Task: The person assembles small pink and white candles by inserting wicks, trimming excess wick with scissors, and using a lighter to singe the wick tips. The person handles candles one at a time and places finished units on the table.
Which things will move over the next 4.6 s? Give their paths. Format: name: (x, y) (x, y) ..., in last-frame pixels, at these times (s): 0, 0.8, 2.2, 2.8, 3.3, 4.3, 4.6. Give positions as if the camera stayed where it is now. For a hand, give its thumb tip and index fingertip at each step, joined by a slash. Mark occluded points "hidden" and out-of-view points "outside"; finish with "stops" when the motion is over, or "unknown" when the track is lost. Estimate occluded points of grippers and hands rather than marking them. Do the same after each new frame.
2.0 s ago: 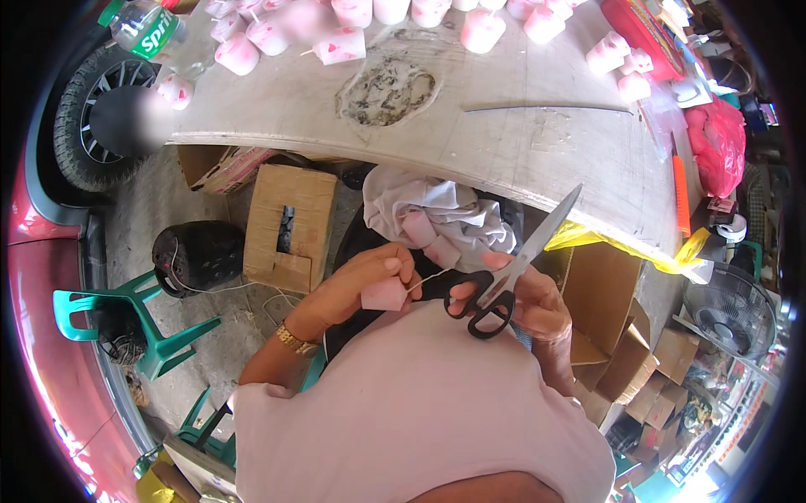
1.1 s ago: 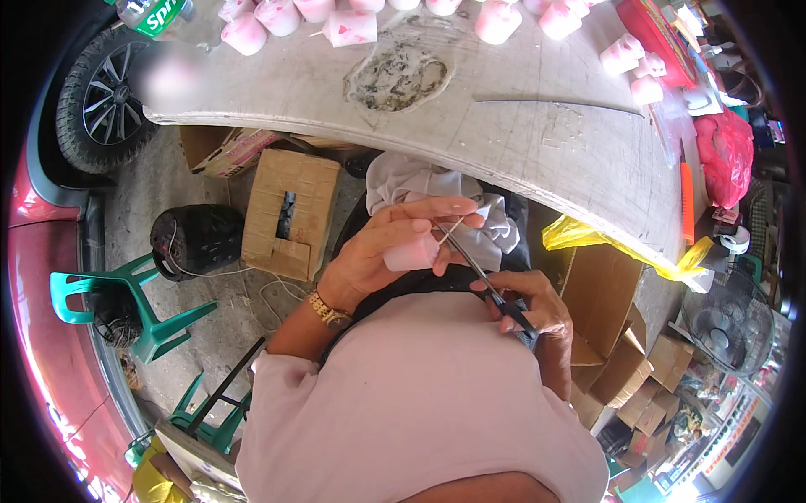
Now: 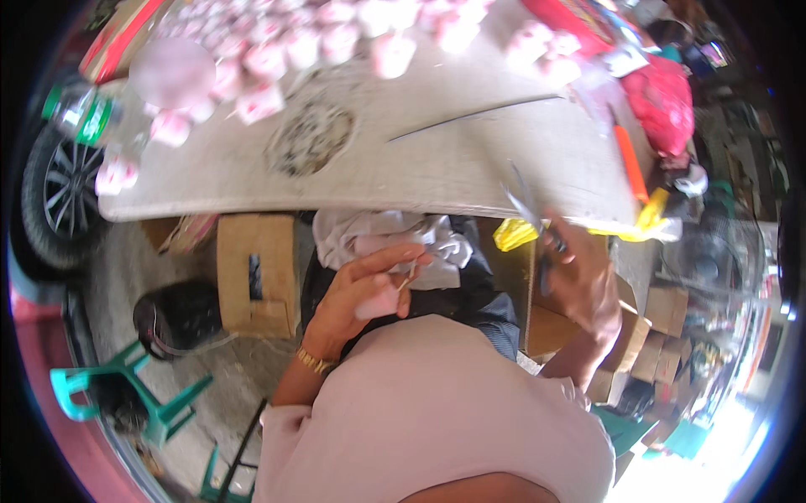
black-handled scissors: (542, 229) (574, 137) stops
small pink candle: (378, 303) (354, 303) (210, 126) stops
small pink and white candle: (259, 103) (259, 103) hidden (397, 306) (391, 307) hidden hidden
short white wick piece: hidden hidden (422, 286) (445, 234) (426, 245) (406, 232) (409, 241)
left hand: (383, 280)/(414, 249) (363, 282)/(388, 257) (374, 233)/(400, 212) (414, 253)/(424, 268) (413, 251)/(429, 241) (407, 246)/(406, 245) (400, 246)/(398, 237)
right hand: (548, 267)/(551, 214) (409, 277)/(393, 267) (421, 275)/(412, 264) (473, 210)/(470, 196) (432, 251)/(437, 246) (424, 238)/(415, 231) (420, 234)/(414, 228)

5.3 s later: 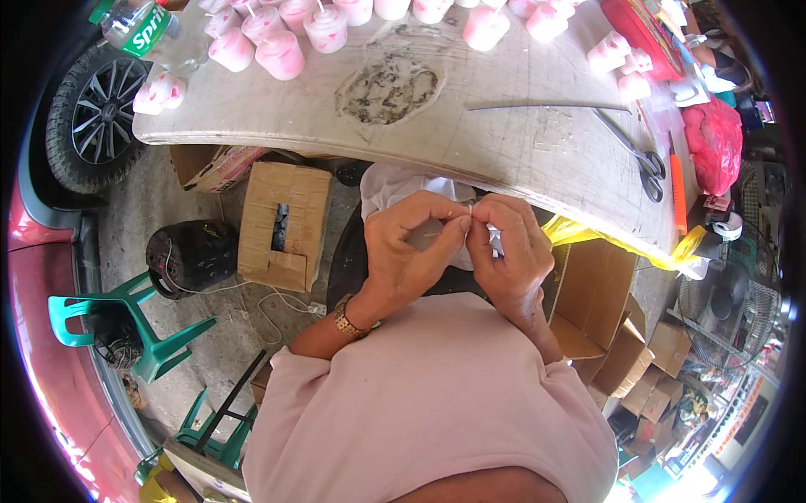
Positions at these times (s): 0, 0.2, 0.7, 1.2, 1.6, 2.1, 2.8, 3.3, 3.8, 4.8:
small pink and white candle: hidden hidden hidden hidden (434, 254) (465, 188) (459, 235) (453, 267) (452, 241) (439, 258)
small pink and white candle: hidden hidden hidden hidden hidden hidden hidden (502, 309) (535, 305) hidden
short white wick piece: (470, 211) (477, 215) (501, 223) (477, 229) (471, 199) hidden hidden hidden hidden hidden
left hand: (460, 220)/(462, 216) (464, 226)/(471, 218) (463, 238)/(488, 220) (461, 231)/(465, 224) (435, 203)/(448, 194) (481, 261)/(425, 147) (463, 315)/(491, 250) (484, 304)/(481, 251) (462, 259)/(481, 209) (479, 257)/(468, 202)
right hand: (480, 212)/(483, 208) (485, 215)/(488, 210) (511, 217)/(517, 210) (492, 234)/(497, 228) (466, 256)/(476, 186) (483, 224)/(450, 221) (489, 300)/(479, 316) (532, 261)/(527, 285) (546, 286)/(513, 312) (472, 292)/(458, 292)

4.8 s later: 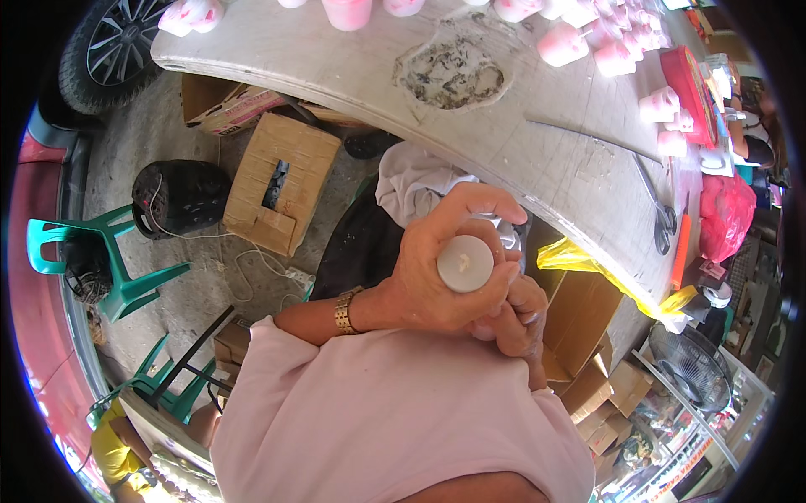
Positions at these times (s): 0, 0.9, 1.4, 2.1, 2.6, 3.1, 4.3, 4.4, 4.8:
white cloth: (422, 184) (465, 222) (478, 248) (512, 262) (493, 273) (459, 215) (443, 257) (453, 248) (468, 224)
small pink and white candle: (465, 263) (430, 204) (421, 219) (494, 262) (462, 248) (473, 271) (401, 223) (396, 211) (401, 207)
small pink and white candle: hidden hidden hidden hidden hidden (521, 227) (437, 210) stops
left hand: (504, 271)/(509, 214) (435, 208)/(450, 169) (448, 224)/(475, 200) (539, 286)/(553, 237) (506, 272)/(512, 164) (504, 282)/(524, 177) (401, 184)/(416, 178) (395, 179)/(411, 174) (390, 191)/(419, 173)
right hand: (484, 302)/(468, 298) (495, 257)/(498, 255) (504, 280)/(495, 283) (524, 244)/(480, 207) (522, 226)/(482, 210) (520, 254)/(486, 234) (465, 283)/(463, 274) (497, 291)/(494, 283) (568, 173)/(594, 144)

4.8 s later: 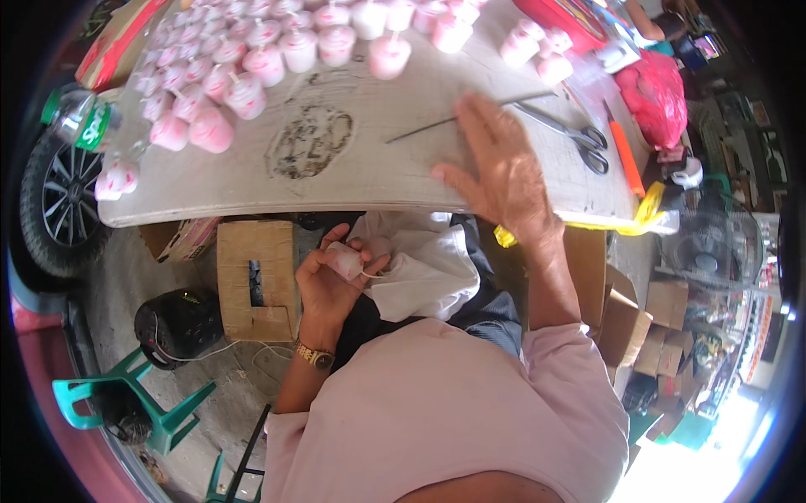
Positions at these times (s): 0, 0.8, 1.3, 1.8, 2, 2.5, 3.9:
thin metal rod: (463, 116) (363, 259) (373, 258) (374, 258) (374, 257) (380, 263) (403, 257)
small pink and white candle: (344, 262) (335, 250) (333, 248) (332, 248) (333, 248) (329, 246) (372, 244)
left hand: (326, 253)/(346, 226) (310, 232)/(328, 230) (309, 235)/(323, 232) (308, 235)/(321, 229) (309, 236)/(322, 229) (323, 237)/(324, 225) (381, 248)/(361, 231)
right hand: (456, 161)/(464, 122) (394, 272)/(363, 260) (407, 269)/(381, 256) (406, 270)/(382, 256) (405, 269)/(381, 256) (395, 269)/(380, 260) (410, 267)/(398, 257)

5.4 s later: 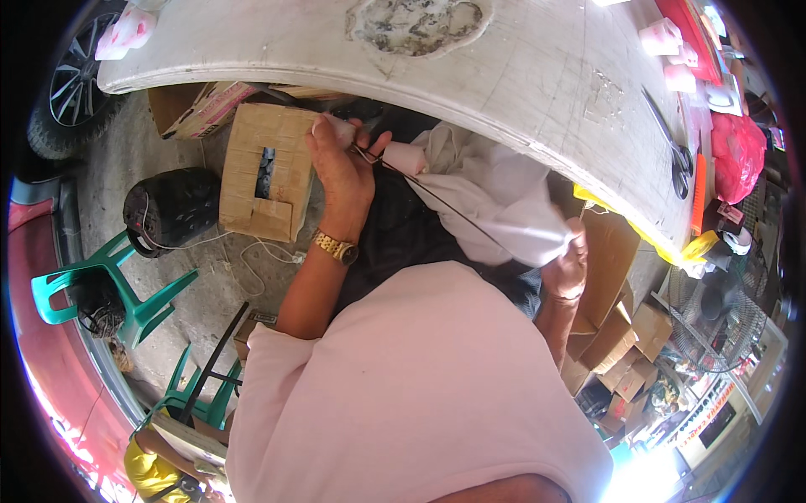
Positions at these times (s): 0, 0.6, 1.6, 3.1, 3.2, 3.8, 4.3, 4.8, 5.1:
black-handled scissors: (674, 146) (674, 146) (674, 146) (674, 146) (674, 146) (674, 146) (674, 146) (660, 134) (642, 165)
thin metal rod: (447, 204) (419, 189) (455, 190) (438, 192) (440, 191) hidden hidden hidden hidden
white cloth: (497, 201) (448, 182) (483, 209) (461, 191) (461, 191) (521, 265) (444, 210) (492, 220) (492, 220)
small pink and white candle: (338, 132) (337, 112) (372, 104) (381, 104) (379, 102) (362, 119) (191, 140) (483, 166) (494, 167)
small pink and white candle: (404, 158) (404, 158) (404, 158) (404, 158) (404, 158) (401, 140) (253, 152) hidden hidden
left hand: (320, 117)/(333, 120) (318, 99)/(332, 100) (351, 82)/(367, 77) (359, 85)/(375, 79) (357, 84)/(372, 82) (337, 92)/(358, 95) (162, 126)/(193, 98) (514, 202)/(524, 119) (527, 190)/(536, 157)
right hand: (552, 247)/(545, 234) (454, 239)/(449, 202) (509, 277)/(510, 260) (471, 246)/(459, 214) (480, 252)/(466, 222) (568, 301)/(565, 284) (499, 228)/(484, 211) (625, 155)/(665, 134) (625, 204)/(643, 159)

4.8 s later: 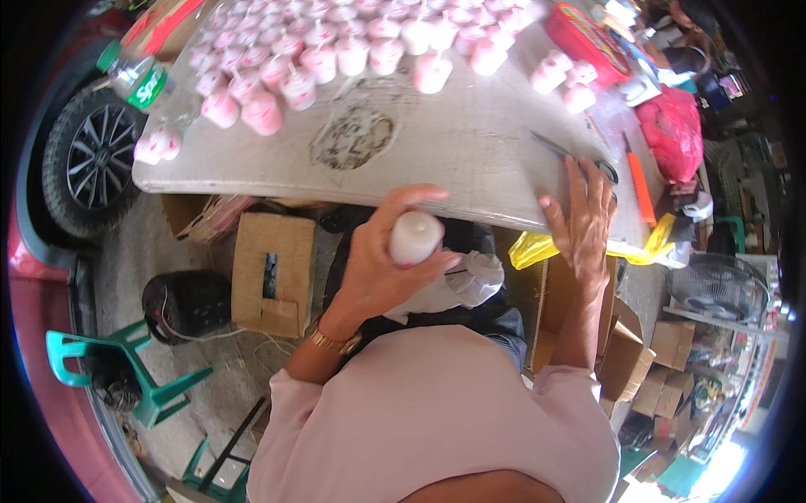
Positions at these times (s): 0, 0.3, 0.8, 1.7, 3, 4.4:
black-handled scissors: (574, 160) (567, 194) (609, 183) (541, 214) (613, 203) (450, 291)
small pink and white candle: (414, 238) (424, 236) (422, 244) (436, 240) (471, 253) (447, 99)
left hand: (446, 258)/(434, 196) (456, 247)/(449, 221) (457, 256)/(443, 237) (462, 241)/(449, 229) (496, 278)/(494, 227) (399, 183)/(395, 152)
right hand: (548, 192)/(577, 157) (563, 233)/(563, 188) (598, 185)/(615, 181) (511, 214)/(530, 200) (612, 196)/(601, 186) (462, 322)/(421, 302)

